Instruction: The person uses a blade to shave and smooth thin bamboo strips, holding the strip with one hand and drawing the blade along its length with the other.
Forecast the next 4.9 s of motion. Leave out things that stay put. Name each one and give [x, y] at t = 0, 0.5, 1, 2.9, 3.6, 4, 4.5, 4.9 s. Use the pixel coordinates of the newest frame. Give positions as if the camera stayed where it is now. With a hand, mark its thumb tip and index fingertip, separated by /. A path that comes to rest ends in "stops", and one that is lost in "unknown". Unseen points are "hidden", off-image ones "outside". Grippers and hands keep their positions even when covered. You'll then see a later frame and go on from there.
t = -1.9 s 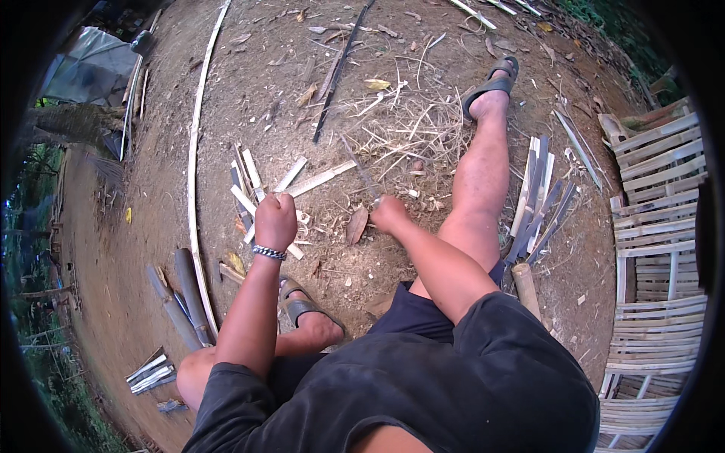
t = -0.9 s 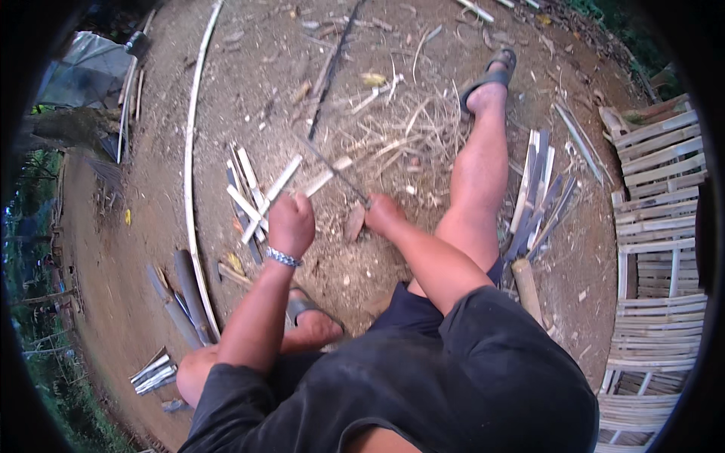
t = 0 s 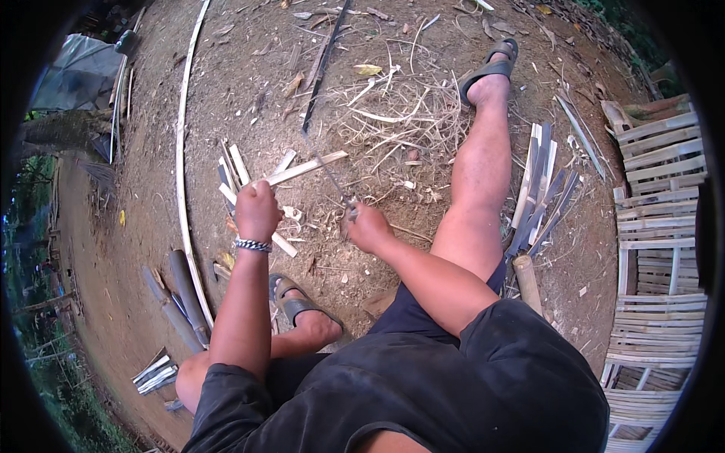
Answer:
machete with wooden handle: [338, 189] [320, 178] [359, 175] [334, 180] [286, 188] [330, 181] [333, 170] [358, 164]
short bamboo strip with dark back: [299, 170] [300, 175] [296, 172] [304, 186] [299, 187] [301, 178] [298, 174] [295, 172]
left hand: [261, 182]/[269, 200] [262, 194]/[271, 202] [259, 187]/[267, 196] [285, 208]/[275, 211] [276, 210]/[265, 214] [277, 202]/[266, 205] [273, 192]/[261, 197] [259, 195]/[251, 196]
right hand: [353, 222]/[354, 215] [349, 216]/[346, 207] [375, 213]/[375, 207] [355, 210]/[356, 206] [334, 222]/[331, 214] [344, 216]/[340, 210] [359, 201]/[358, 193] [376, 201]/[377, 198]

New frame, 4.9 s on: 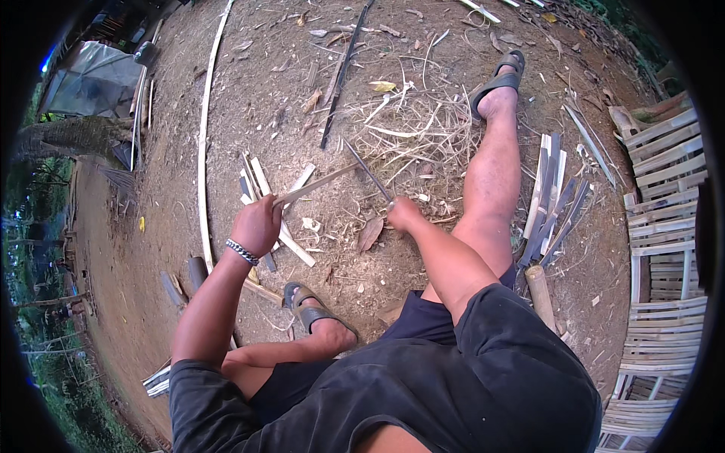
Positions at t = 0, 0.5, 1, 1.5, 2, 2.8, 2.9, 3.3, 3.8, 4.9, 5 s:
machete with wooden handle: [375, 178] [332, 184] [369, 179] [375, 181] [369, 176] [339, 173] [307, 186] [294, 192] [296, 199] [366, 177] [364, 174]
left hand: [280, 205]/[272, 206] [278, 215]/[272, 214] [286, 211]/[278, 212] [279, 209]/[271, 215] [280, 205]/[277, 196] [291, 207]/[283, 213] [292, 204]/[285, 208] [284, 213]/[277, 218] [282, 216]/[275, 223] [274, 201]/[271, 208] [272, 200]/[268, 208]
right hand: [392, 214]/[393, 211] [367, 218]/[360, 211] [384, 213]/[382, 206] [391, 211]/[395, 206] [375, 210]/[381, 206] [355, 213]/[353, 209] [345, 215]/[341, 210] [336, 229]/[331, 224] [346, 229]/[339, 224] [381, 208]/[381, 205] [381, 207]/[381, 204]

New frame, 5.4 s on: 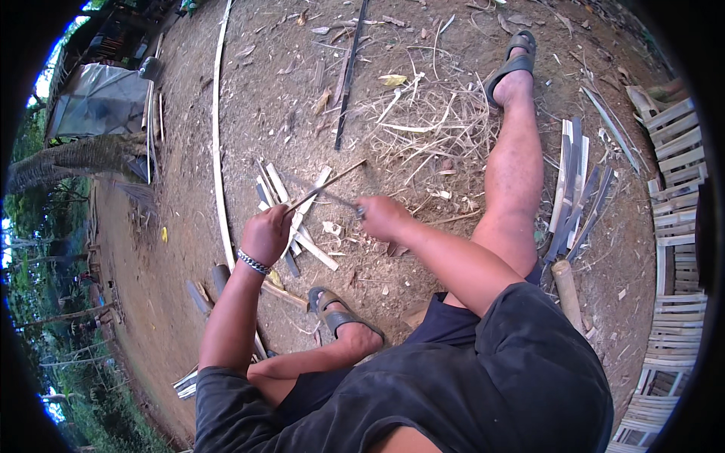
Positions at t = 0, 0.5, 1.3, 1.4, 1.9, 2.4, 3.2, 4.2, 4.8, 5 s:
machete with wooden handle: [328, 195] [382, 174] [415, 104] [430, 96] [434, 72] [491, 86] [353, 71] [337, 211] [358, 200] [342, 214]
short bamboo strip with dark back: [323, 187] [319, 185] [301, 207] [303, 209] [354, 257] [370, 258] [363, 189] [330, 213] [335, 209] [336, 212]
left hand: [290, 214]/[285, 213] [284, 210]/[280, 210] [214, 268]/[226, 271] [223, 268]/[235, 266] [385, 207]/[376, 186] [298, 181]/[302, 183] [337, 174]/[334, 164] [302, 238]/[302, 248] [309, 233]/[305, 237] [310, 234]/[307, 239]
right hand: [372, 219]/[366, 214] [395, 207]/[395, 203] [395, 162]/[394, 153] [399, 164]/[402, 155] [400, 195]/[405, 178] [442, 178]/[447, 162] [368, 157]/[381, 148] [370, 235]/[370, 226] [386, 234]/[383, 228] [391, 237]/[387, 232]

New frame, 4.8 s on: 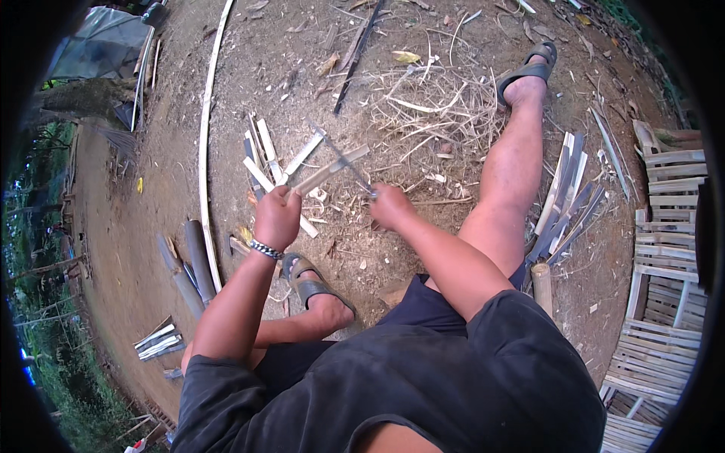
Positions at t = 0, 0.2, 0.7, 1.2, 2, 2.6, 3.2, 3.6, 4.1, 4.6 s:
machete with wooden handle: [350, 168] [331, 180] [370, 165] [384, 172] [354, 172] [379, 167] [387, 168] [377, 167] [355, 164] [342, 167]
left hand: [296, 193]/[291, 198] [297, 195]/[292, 200] [295, 186]/[288, 190] [292, 184]/[295, 197] [290, 196]/[297, 204] [287, 190]/[295, 199] [284, 192]/[290, 194] [307, 210]/[297, 203] [306, 202]/[294, 211] [304, 206]/[291, 215]
right hand: [373, 207]/[371, 201] [378, 211]/[374, 205] [391, 206]/[391, 201] [402, 207]/[405, 205] [385, 208]/[379, 199] [397, 209]/[396, 202] [397, 206]/[402, 206] [385, 205]/[389, 203] [381, 195]/[376, 189] [383, 203]/[376, 194]

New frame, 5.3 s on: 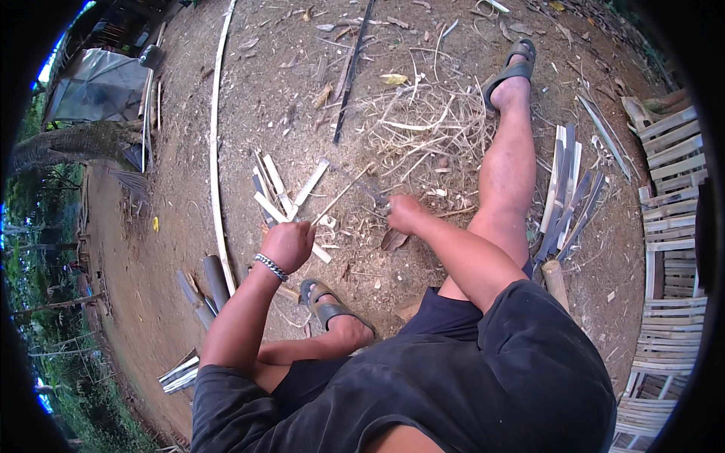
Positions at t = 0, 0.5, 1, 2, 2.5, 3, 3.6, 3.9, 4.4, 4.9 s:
machete with wooden handle: [365, 188] [333, 205] [374, 189] [324, 204] [368, 181] [378, 178] [350, 186] [364, 183] [369, 182] [378, 178]
short bamboo strip with dark back: [340, 197] [332, 196] [331, 195] [330, 199] [326, 200] [333, 200] stops
left hand: [312, 229]/[302, 238] [304, 220]/[301, 226] [303, 218]/[297, 230] [298, 225]/[307, 226] [293, 220]/[307, 220] [312, 228]/[314, 218] [311, 229]/[312, 228] [307, 227]/[310, 231] [306, 225]/[303, 234] [304, 222]/[312, 228]
right hand: [399, 213]/[398, 207] [379, 229]/[372, 222] [391, 216]/[387, 210] [370, 225]/[364, 217] [384, 219]/[383, 211] [393, 210]/[396, 208] [380, 218]/[374, 209] [388, 214]/[385, 207] [397, 208]/[394, 203] [407, 207]/[407, 201]

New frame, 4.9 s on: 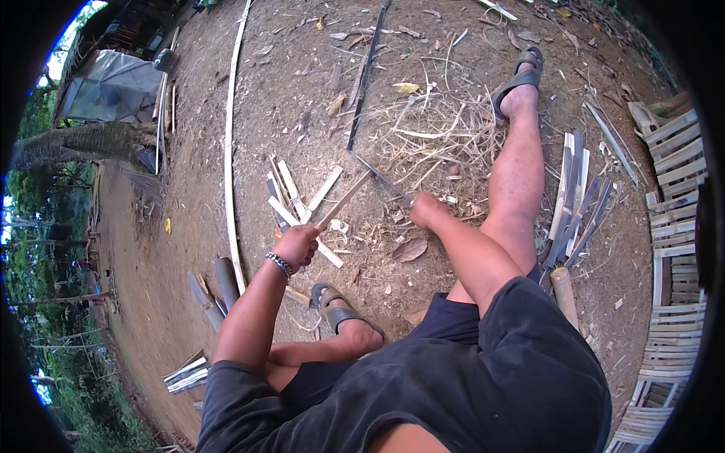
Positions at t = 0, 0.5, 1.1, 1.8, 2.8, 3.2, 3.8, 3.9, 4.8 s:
machete with wooden handle: [391, 185] [337, 211] [340, 212] [391, 190] [380, 190] [405, 208] [408, 213] [407, 214] [419, 203]
short bamboo strip with dark back: [343, 202] [340, 204] [341, 202] [337, 203] [584, 196] stops
short pale bamboo strip: [296, 223] [296, 223] [296, 223] [296, 223] [296, 223] [296, 223] [299, 233] [300, 231] [321, 184]
left hand: [317, 226]/[325, 233] [317, 231]/[318, 237] [319, 230]/[315, 236] [304, 231]/[321, 233] [422, 214]/[427, 207] [265, 235]/[267, 239] [301, 215]/[289, 221] [302, 213]/[290, 217] [317, 173]/[316, 170]
right hand: [418, 214]/[418, 208] [383, 225]/[376, 221] [389, 228]/[384, 225] [418, 220]/[418, 216] [406, 245]/[409, 240] [417, 243]/[419, 229] [416, 256]/[416, 253] [416, 257]/[416, 254] [416, 238]/[423, 232]

